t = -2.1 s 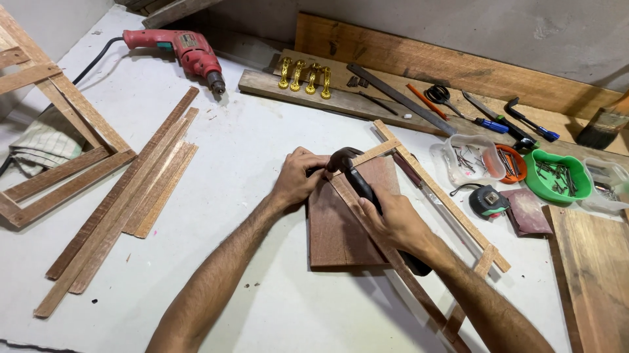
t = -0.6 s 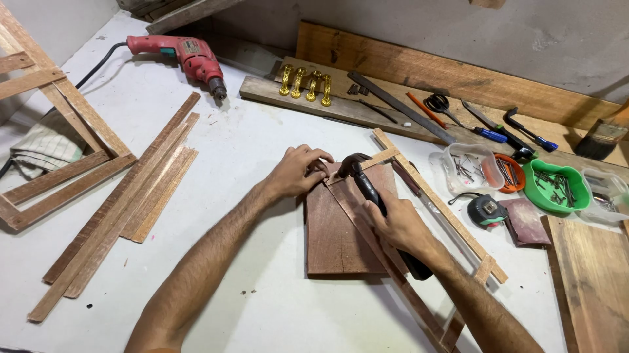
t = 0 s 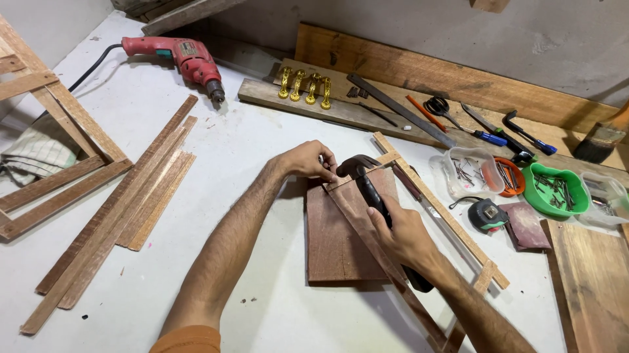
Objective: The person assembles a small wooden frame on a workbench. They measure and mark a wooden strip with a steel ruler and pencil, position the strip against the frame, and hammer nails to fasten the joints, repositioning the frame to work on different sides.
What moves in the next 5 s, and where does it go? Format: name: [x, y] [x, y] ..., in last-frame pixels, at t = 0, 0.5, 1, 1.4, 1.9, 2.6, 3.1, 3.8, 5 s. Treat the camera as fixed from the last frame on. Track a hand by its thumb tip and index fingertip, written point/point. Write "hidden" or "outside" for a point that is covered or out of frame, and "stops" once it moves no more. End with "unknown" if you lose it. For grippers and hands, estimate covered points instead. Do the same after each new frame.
black-handled claw hammer: [380, 210] [373, 214] [372, 211] [372, 215] [452, 209] [481, 206] [450, 253] [439, 232] [394, 186]
small wooden frame: [417, 243] [415, 245] [416, 243] [414, 245] [408, 252] [415, 238] [362, 230] [337, 264] [327, 251]
left hand: [334, 181]/[331, 175] [332, 180]/[330, 175] [333, 180]/[329, 175] [330, 179]/[329, 174] [339, 174]/[331, 173] [334, 166]/[324, 157] [324, 162]/[323, 163] [329, 185]/[333, 171] [351, 195]/[344, 186]
right hand: [370, 213]/[369, 211] [362, 216]/[361, 218] [364, 215]/[364, 213] [361, 218]/[363, 219] [439, 211]/[452, 210] [455, 205]/[463, 206] [431, 242]/[431, 242] [419, 227]/[427, 227] [382, 182]/[387, 181]

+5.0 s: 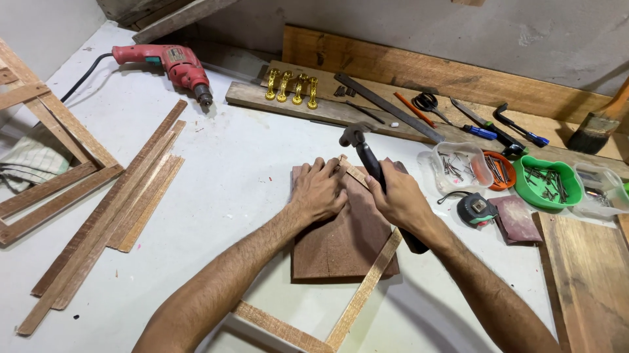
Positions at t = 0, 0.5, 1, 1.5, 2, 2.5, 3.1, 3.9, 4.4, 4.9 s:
black-handled claw hammer: [381, 182] [377, 189] [375, 193] [372, 190] [372, 189] [381, 192] [444, 194] [405, 186] [414, 203] [414, 203]
small wooden frame: [319, 250] [320, 252] [319, 253] [319, 251] [319, 251] [318, 248] [321, 245] [300, 188] [303, 168] [315, 158]
left hand: [341, 194]/[335, 186] [341, 192]/[330, 189] [343, 193]/[337, 179] [343, 193]/[334, 182] [344, 193]/[336, 179] [334, 195]/[331, 167] [295, 201]/[293, 210] [251, 161]/[259, 170] [246, 150]/[257, 158] [266, 142]/[273, 151]
right hand: [369, 179]/[375, 179] [367, 188]/[370, 184] [364, 191]/[371, 187] [364, 192]/[369, 183] [366, 192]/[371, 183] [370, 193]/[377, 181] [433, 201]/[445, 192] [403, 188]/[410, 176] [354, 164]/[346, 165] [363, 151]/[357, 150]

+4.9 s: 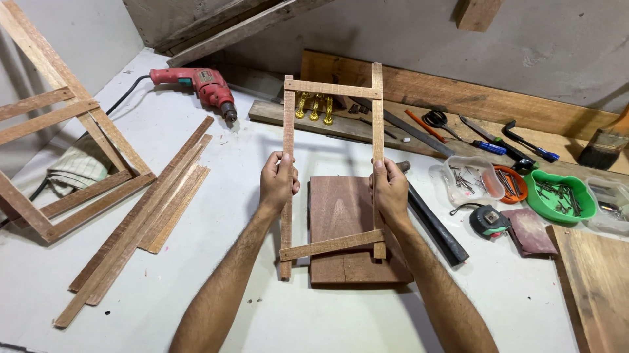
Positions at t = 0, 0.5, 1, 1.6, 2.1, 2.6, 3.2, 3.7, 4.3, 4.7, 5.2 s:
black-handled claw hammer: [429, 216] [429, 216] [429, 216] [429, 216] [429, 216] [429, 216] [429, 216] [429, 216] [421, 208] [419, 203] [415, 199]
small wooden frame: [332, 169] [347, 179] [366, 176] [313, 152] [299, 161] [294, 163] [272, 145] [273, 192] [270, 205] stops
left hand: [288, 154]/[294, 162] [286, 153]/[288, 154] [315, 161]/[320, 167] [281, 97]/[291, 101] [267, 122]/[270, 114] [265, 139]/[263, 128] [265, 99]/[267, 82] [306, 202]/[320, 185] [348, 200]/[345, 182] [360, 183]/[361, 170] [361, 183]/[361, 168]
right hand: [378, 163]/[371, 162] [385, 160]/[380, 168] [410, 156]/[401, 161] [357, 189]/[352, 189] [342, 187]/[338, 188] [336, 178]/[334, 181] [322, 176]/[318, 172] [365, 163]/[349, 175] [394, 187]/[406, 187] [408, 196]/[416, 194] [398, 181]/[397, 176]

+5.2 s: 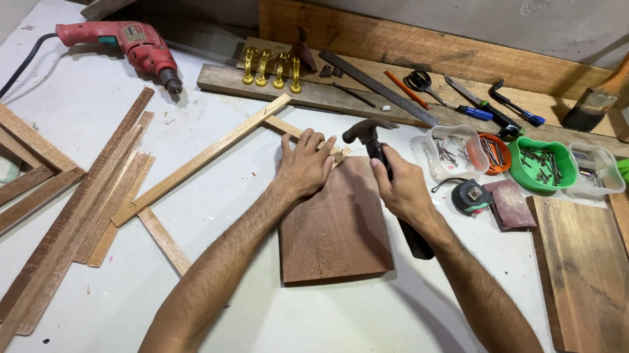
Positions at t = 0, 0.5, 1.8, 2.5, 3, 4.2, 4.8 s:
black-handled claw hammer: [391, 181] [388, 179] [384, 173] [384, 173] [394, 178] [458, 155] [417, 136]
small wooden frame: [231, 191] [232, 190] [226, 197] [227, 196] [225, 194] [234, 224] [281, 240]
left hand: [332, 158]/[332, 139] [331, 158]/[331, 137] [329, 156]/[330, 137] [329, 155]/[330, 139] [341, 168]/[333, 136] [331, 106]/[337, 119] [335, 153]/[332, 146]
right hand: [373, 162]/[372, 154] [366, 162]/[369, 154] [361, 156]/[364, 154] [360, 157]/[363, 160] [374, 158]/[374, 151] [420, 165]/[413, 157] [409, 134]/[386, 150]

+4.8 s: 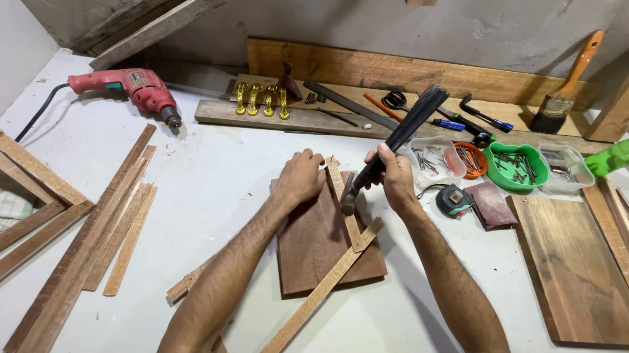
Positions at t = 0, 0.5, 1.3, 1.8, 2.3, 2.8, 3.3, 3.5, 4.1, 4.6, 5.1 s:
black-handled claw hammer: [391, 147] [367, 132] [345, 125] [353, 130] [340, 128] [344, 147] [382, 146] [383, 170] [402, 203] [414, 210] [414, 210]
small wooden frame: [280, 260] [283, 256] [283, 259] [280, 257] [280, 257] [282, 263] [282, 270] [282, 269] [279, 269] [273, 252] [254, 248]
left hand: [323, 172]/[320, 167] [330, 179]/[326, 159] [332, 189]/[321, 149] [335, 189]/[326, 158] [338, 181]/[323, 160] [332, 186]/[325, 161] [334, 182]/[333, 180] [318, 184]/[314, 186] [270, 200]/[266, 197] [251, 177]/[247, 181] [233, 178]/[231, 183]
right hand: [383, 146]/[367, 163] [364, 123]/[353, 145] [334, 124]/[335, 148] [344, 124]/[341, 150] [325, 132]/[328, 145] [329, 147]/[331, 153] [376, 141]/[364, 160] [372, 164]/[382, 183] [388, 206]/[414, 217] [358, 209]/[365, 197] [330, 195]/[360, 158]

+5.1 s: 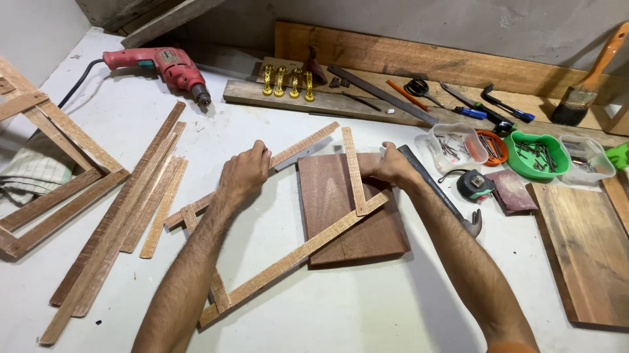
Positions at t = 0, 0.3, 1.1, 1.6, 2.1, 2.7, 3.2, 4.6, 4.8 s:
small wooden frame: [283, 221] [280, 222] [280, 220] [298, 201] [301, 182] stops
reddish-brown wooden block: [351, 208] [350, 208] [359, 205] [368, 204] stops
left hand: [266, 152]/[263, 158] [274, 158]/[269, 158] [316, 167]/[310, 172] [298, 146]/[294, 148] [308, 130]/[304, 133] [308, 130]/[304, 133] [366, 185]/[359, 182] [387, 113]/[380, 105] [389, 114]/[382, 106]
right hand: [358, 176]/[388, 142] [358, 177]/[373, 154] [366, 182]/[380, 153] [370, 200]/[375, 181] [370, 194]/[374, 190] [369, 191]/[374, 177] [368, 169]/[361, 160] [424, 128]/[431, 121] [426, 118]/[427, 109]

